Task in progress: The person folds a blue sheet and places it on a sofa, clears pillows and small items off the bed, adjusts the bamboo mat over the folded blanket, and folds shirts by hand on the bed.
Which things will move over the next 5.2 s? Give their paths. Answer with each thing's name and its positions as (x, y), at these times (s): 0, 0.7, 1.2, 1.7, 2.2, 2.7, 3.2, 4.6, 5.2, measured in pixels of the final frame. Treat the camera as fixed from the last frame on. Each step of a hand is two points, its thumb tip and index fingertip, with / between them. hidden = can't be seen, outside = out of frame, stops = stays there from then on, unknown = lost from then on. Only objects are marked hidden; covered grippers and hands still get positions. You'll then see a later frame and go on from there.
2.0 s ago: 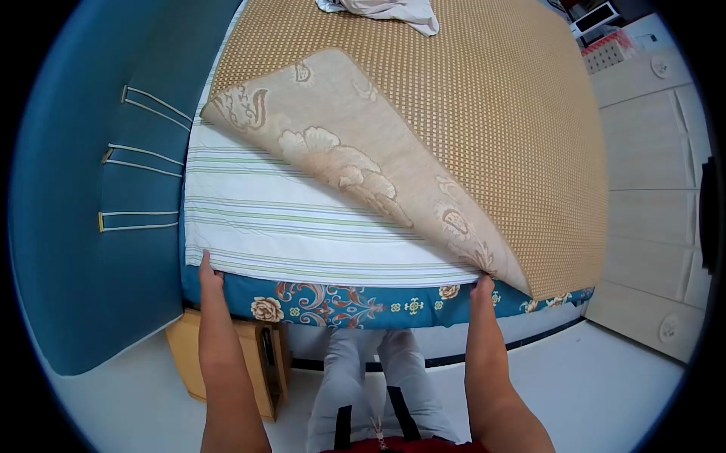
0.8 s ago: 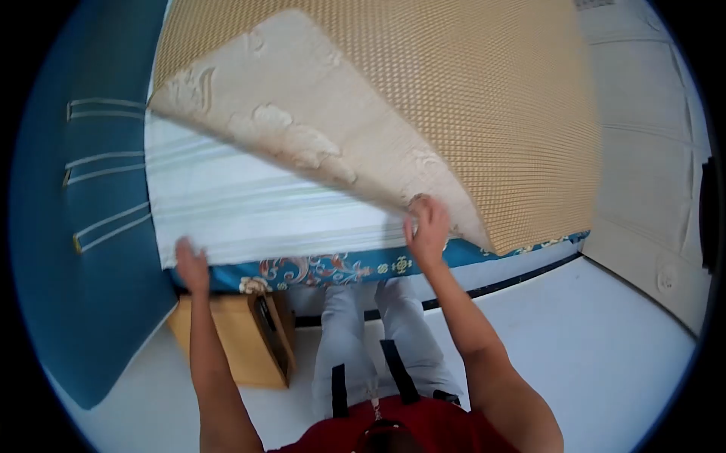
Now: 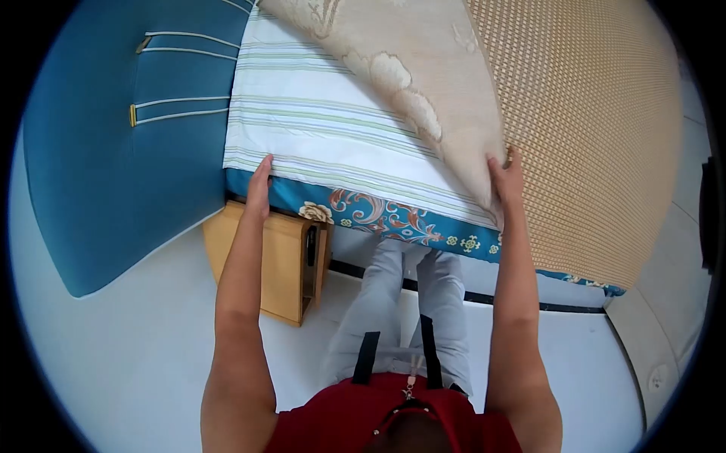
woven bamboo mat: (533, 79) (448, 84) (499, 31) (536, 67) (533, 70) (491, 65) (512, 117) (582, 101) (608, 84)
left hand: (265, 160)/(271, 156) (220, 176)/(235, 171) (234, 129)/(234, 128) (229, 127)/(226, 129) (232, 127)/(229, 132) (232, 130)/(231, 134) (357, 157)/(351, 131) (477, 208)/(458, 162) (474, 206)/(454, 159)
right hand: (486, 161)/(508, 148) (420, 253)/(419, 251) (499, 248)/(493, 252) (498, 250)/(492, 253) (494, 250)/(485, 257) (494, 254)/(488, 258) (470, 244)/(464, 254) (585, 271)/(582, 272) (606, 258)/(614, 256)

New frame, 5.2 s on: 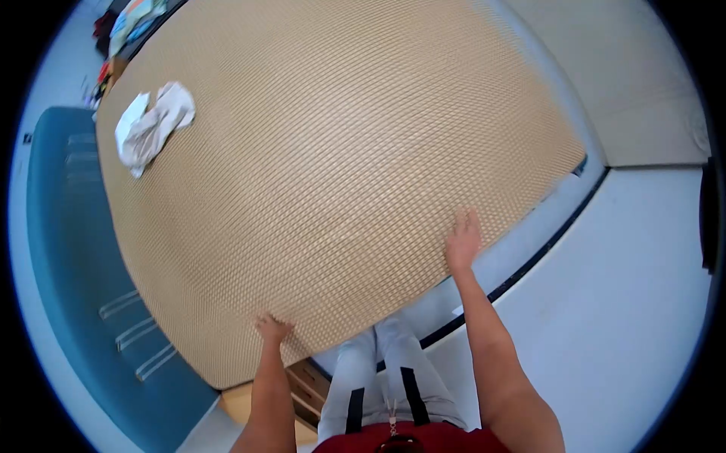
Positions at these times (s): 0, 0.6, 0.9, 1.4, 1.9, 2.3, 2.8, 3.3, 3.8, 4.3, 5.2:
left hand: (294, 324)/(260, 310) (288, 356)/(282, 344) (312, 349)/(308, 334) (414, 303)/(404, 283) (496, 253)/(481, 237) (582, 171)/(571, 162) (611, 165)/(601, 159) (604, 141)/(593, 136) (584, 29)/(571, 20) (549, 6)/(536, 7) outside
right hand: (457, 231)/(467, 215) (440, 353)/(443, 339) (461, 373)/(464, 365) (530, 338)/(530, 332) (592, 291)/(590, 285) (614, 277)/(610, 274) (639, 223)/(636, 221) (646, 140)/(643, 136) (634, 87)/(634, 91) outside outside

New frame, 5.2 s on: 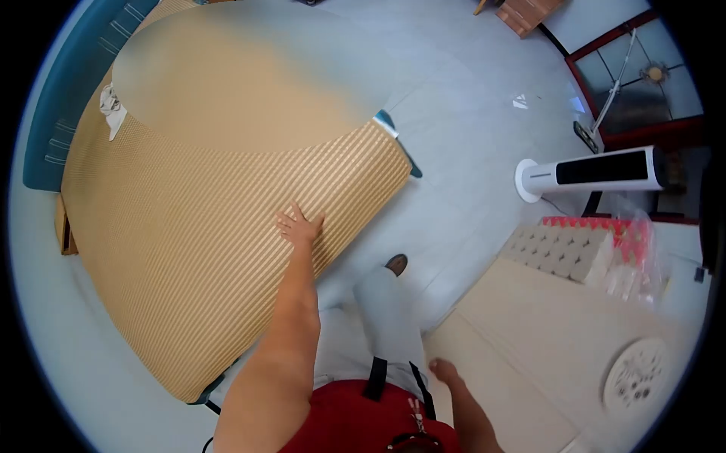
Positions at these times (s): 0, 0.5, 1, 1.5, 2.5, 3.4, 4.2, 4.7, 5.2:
white shirt: (108, 97) (108, 97) (108, 97) (108, 97) (108, 97) (108, 97) (108, 97) (108, 97) (134, 73)
left hand: (320, 216)/(288, 204) (329, 198)/(291, 183) (299, 150)/(273, 158) (278, 103)/(264, 116) (271, 102)/(258, 118) (197, 48)/(190, 59) (194, 53)/(188, 64) (136, 61)/(126, 67) (126, 88)/(124, 91)
right hand: (429, 365)/(432, 364) (321, 163)/(312, 148) (273, 91)/(263, 81) (243, 79)/(229, 78) (205, 28)/(199, 24) (183, 5)/(181, 2) (167, 30)/(161, 31) stops

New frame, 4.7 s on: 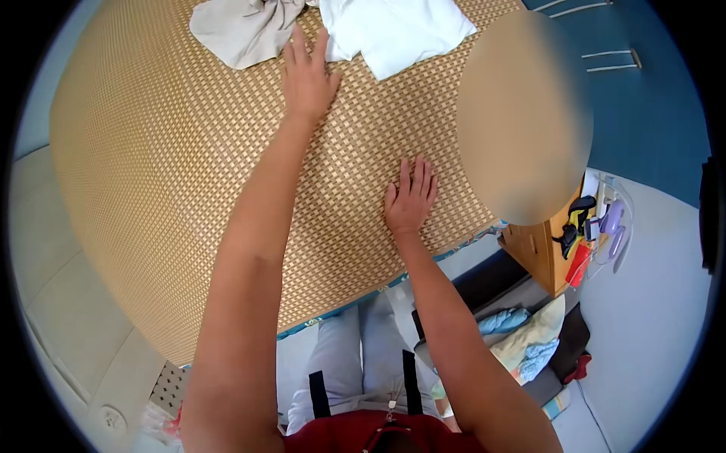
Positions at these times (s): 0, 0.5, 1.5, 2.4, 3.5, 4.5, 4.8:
white shirt: (391, 27) (355, 34) (330, 287) (214, 410) (230, 327) (147, 396) (137, 384)
beige printed T-shirt: (244, 27) (234, 20) (264, 276) (303, 212) stops
left hand: (338, 70)/(325, 35) (272, 39)/(273, 29) (295, 368)/(290, 362) (137, 444)/(131, 436) (205, 402)/(205, 399) (118, 442)/(116, 439) (120, 425)/(110, 411)
right hand: (395, 182)/(407, 159) (397, 181)/(408, 159) (375, 333)/(364, 325) outside (311, 354)/(315, 352) (120, 438)/(113, 427) (120, 441)/(113, 429)

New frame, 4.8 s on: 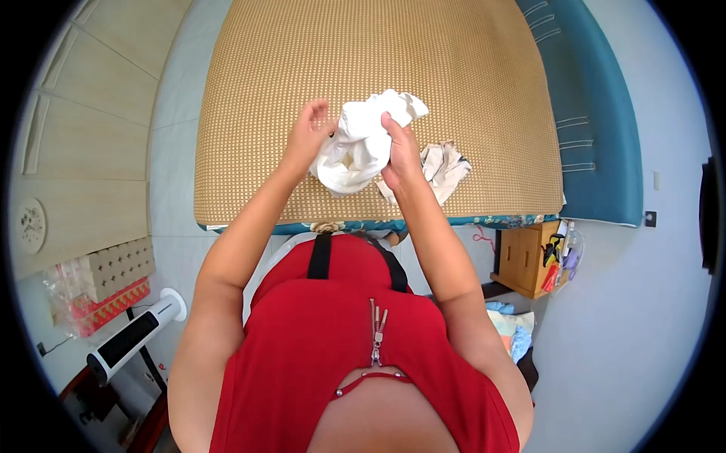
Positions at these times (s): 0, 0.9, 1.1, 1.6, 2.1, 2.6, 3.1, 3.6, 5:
white shirt: (361, 139) (354, 94) (356, 85) (338, 131) (343, 102) (336, 199) (323, 163) stops
beige printed T-shirt: (442, 171) (442, 171) (442, 171) (442, 171) (442, 171) (442, 171) (442, 171) (425, 179) (371, 169)
left hand: (338, 121)/(332, 105) (312, 99)/(309, 95) (334, 114)/(333, 108) (282, 98)/(289, 90) (272, 128)/(286, 117) (299, 220)/(305, 217) (277, 158)/(275, 155) (293, 214)/(295, 214) (430, 124)/(440, 123)
right hand: (385, 114)/(377, 105) (390, 80)/(378, 71) (375, 87)/(364, 76) (418, 94)/(406, 90) (408, 131)/(401, 125) (376, 217)/(374, 218) (367, 158)/(373, 155) (403, 182)/(408, 182) (406, 149)/(425, 118)

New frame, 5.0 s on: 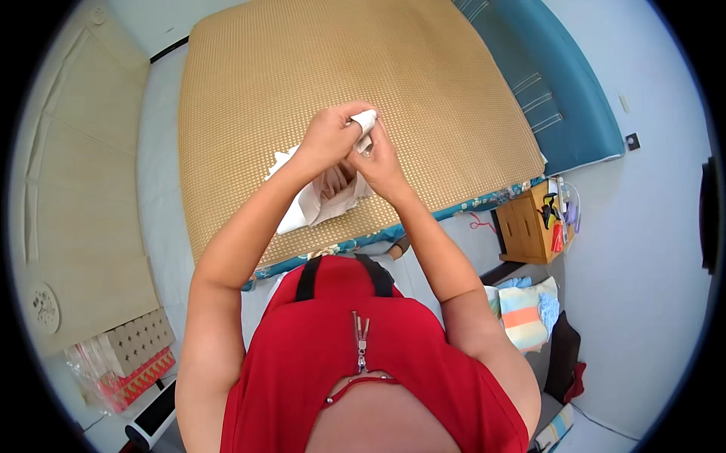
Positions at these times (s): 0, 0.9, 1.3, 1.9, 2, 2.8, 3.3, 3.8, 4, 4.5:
beige printed T-shirt: (339, 183) (344, 147) (306, 131) (271, 118) (278, 145) (323, 200) (322, 187) (327, 175) (327, 175) (337, 183)
left hand: (362, 120)/(372, 117) (240, 134)/(246, 127) (189, 96)/(202, 90) (136, 131)/(145, 109) (154, 181)/(164, 160) (245, 261)/(252, 259) (238, 218)/(243, 219) (264, 197)/(266, 196) (272, 215)/(275, 215) (277, 212)/(279, 215)
right hand: (349, 148)/(359, 117) (459, 79)/(459, 73) (437, 105)/(440, 91) (461, 112)/(451, 101) (454, 155)/(442, 145) (415, 236)/(408, 233) (415, 186)/(412, 189) (382, 172)/(381, 173) (380, 200)/(380, 202) (378, 199)/(378, 203)

